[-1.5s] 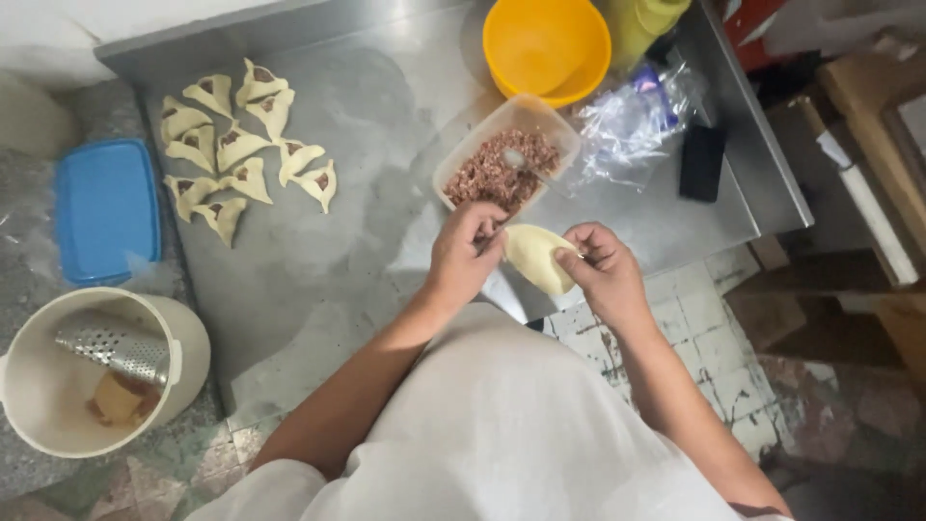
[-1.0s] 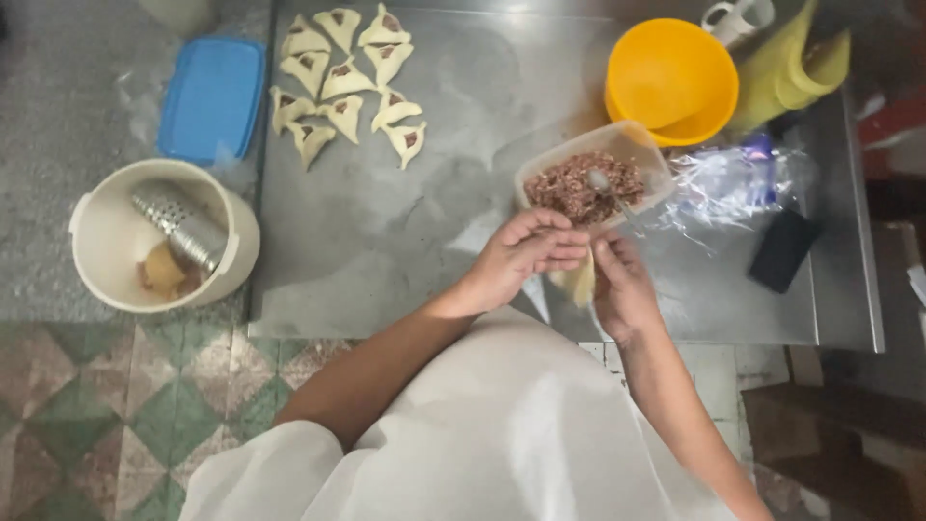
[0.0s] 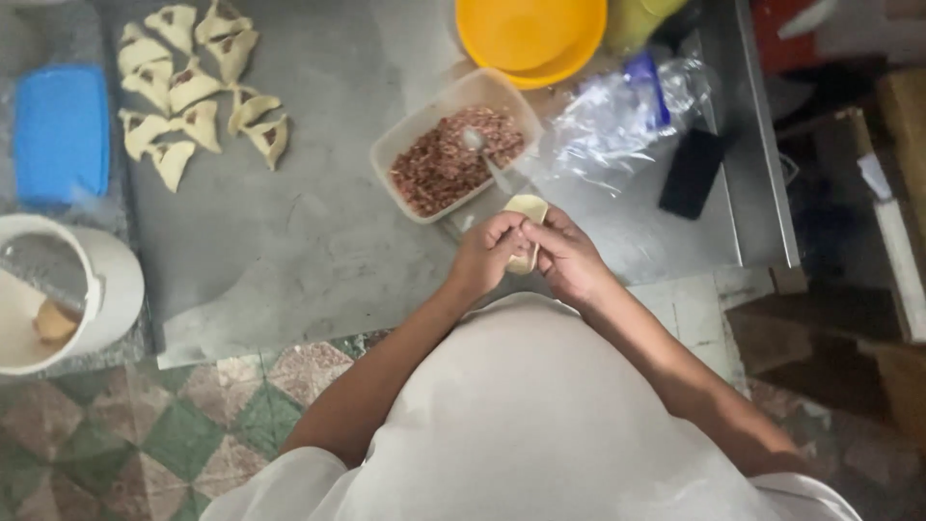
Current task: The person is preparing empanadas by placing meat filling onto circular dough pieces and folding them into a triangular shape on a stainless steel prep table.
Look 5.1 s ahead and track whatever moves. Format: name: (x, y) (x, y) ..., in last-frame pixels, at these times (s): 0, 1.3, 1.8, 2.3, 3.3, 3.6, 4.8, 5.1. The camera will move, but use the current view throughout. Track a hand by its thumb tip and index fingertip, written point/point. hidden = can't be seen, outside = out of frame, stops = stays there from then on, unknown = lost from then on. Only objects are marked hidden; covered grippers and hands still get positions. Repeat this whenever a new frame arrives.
round dough piece (empanada): (525, 229) (681, 251) (738, 303) (568, 216) (368, 205) (374, 179) (386, 204) (379, 209)
metal spoon: (482, 152) (482, 152) (482, 152) (482, 152) (491, 136) (489, 131) (440, 156) (450, 160)
left hand: (522, 230)/(528, 231) (551, 189)/(561, 195) (598, 165)/(620, 127) (559, 199)/(575, 196) (333, 187)/(368, 178) (337, 156)/(379, 146) (350, 192)/(382, 180) (338, 196)/(367, 177)
right hand: (528, 226)/(523, 211) (711, 267)/(711, 232) (745, 317)/(759, 294) (590, 217)/(579, 176) (512, 156)/(525, 140) (528, 144)/(523, 125) (461, 164)/(465, 163) (460, 159)/(459, 157)

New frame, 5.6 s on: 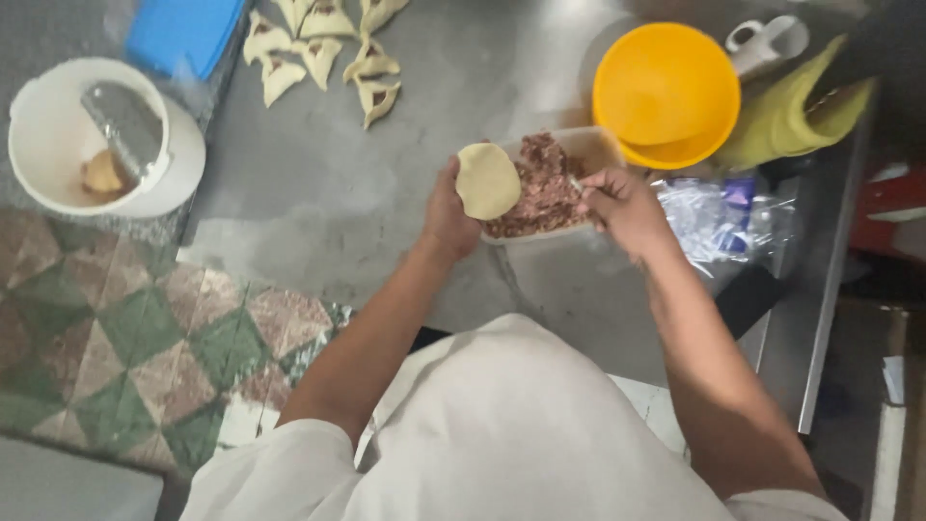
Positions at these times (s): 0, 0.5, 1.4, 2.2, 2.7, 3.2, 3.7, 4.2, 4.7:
round dough piece (empanada): (488, 181) (522, 159) (490, 152) (473, 150) (465, 152) (504, 161) (506, 157) (504, 203) (437, 242)
metal spoon: (569, 182) (535, 159) (499, 146) (488, 161) (511, 168) (543, 183) (558, 198) (562, 182) (571, 178)
left hand: (456, 151)/(489, 146) (493, 123)/(531, 127) (462, 111)/(502, 124) (443, 116)/(484, 123) (430, 120)/(479, 121) (466, 133)/(508, 126) (467, 140)/(501, 125) (465, 178)/(504, 165) (410, 225)/(422, 221)
right hand: (584, 192)/(580, 185) (545, 230)/(543, 201) (503, 208)/(501, 186) (512, 222)/(502, 198) (552, 230)/(533, 200) (592, 231)/(570, 211) (614, 239)/(592, 230) (555, 201)/(550, 195) (463, 231)/(459, 235)

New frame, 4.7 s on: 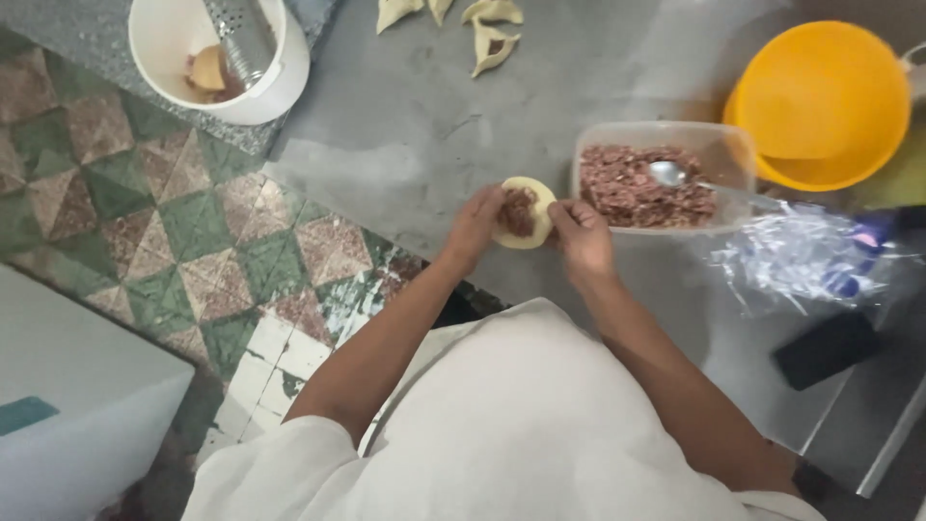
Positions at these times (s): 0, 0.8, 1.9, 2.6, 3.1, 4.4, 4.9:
round dough piece (empanada): (522, 213) (477, 201) (478, 202) (472, 203) (468, 211) (472, 217) (472, 221)
left hand: (504, 189)/(511, 187) (468, 185)/(474, 183) (466, 211)/(475, 179) (456, 205)/(457, 201) (454, 207)/(459, 200) (450, 207)/(457, 194) (458, 201)/(469, 187)
right hand: (551, 207)/(545, 210) (496, 201)/(502, 203) (497, 214)/(496, 210) (485, 228)/(489, 232) (487, 215)/(477, 195) (499, 221)/(499, 205) (494, 220)/(495, 210)

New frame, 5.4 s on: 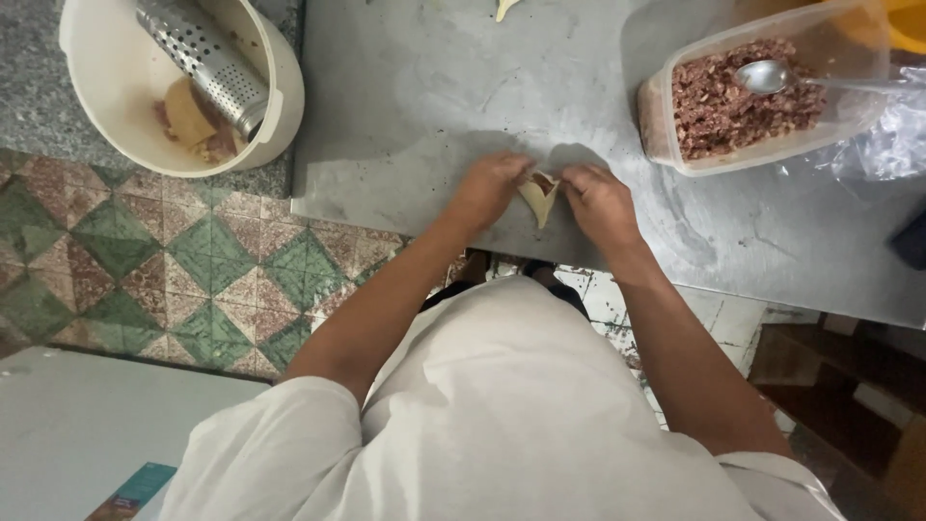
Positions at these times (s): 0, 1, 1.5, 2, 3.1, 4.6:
round dough piece (empanada): (540, 195) (541, 185) (534, 190) (545, 182) stops
left hand: (525, 172)/(535, 164) (517, 183)/(527, 175) (540, 168)/(554, 168) (543, 182)/(540, 173) (539, 176)/(540, 169) (524, 186)/(523, 181)
right hand: (566, 186)/(563, 178) (544, 205)/(558, 178) (541, 206)/(559, 180) (542, 196)/(553, 180) (541, 214)/(549, 176) (545, 193)/(556, 181)

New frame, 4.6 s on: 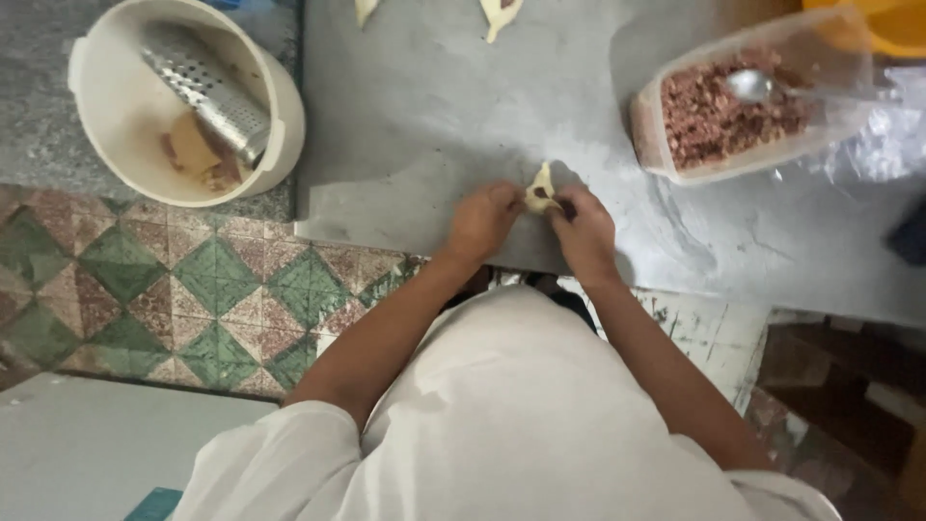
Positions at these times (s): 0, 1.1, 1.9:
round dough piece (empanada): (541, 194) (420, 31) hidden
left hand: (522, 205)/(520, 200) (406, 285)/(398, 287) (846, 460)/(833, 452)
right hand: (542, 211)/(553, 199) (698, 368)/(697, 351) (844, 474)/(820, 482)

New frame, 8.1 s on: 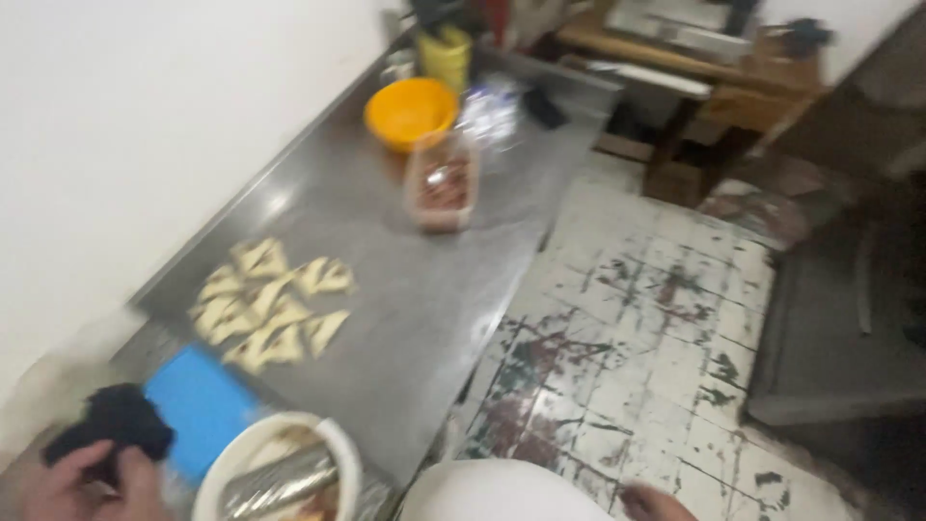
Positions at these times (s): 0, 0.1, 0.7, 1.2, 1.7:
black cloth: (116, 428) (281, 366) (737, 204) (909, 154) outside
left hand: (136, 452)/(116, 443) (283, 390)/(275, 378) (713, 190)/(717, 163) (924, 87)/(921, 96) outside
right hand: (618, 474)/(617, 470) (614, 435)/(609, 417) (757, 231)/(767, 221) outside/(909, 204) outside

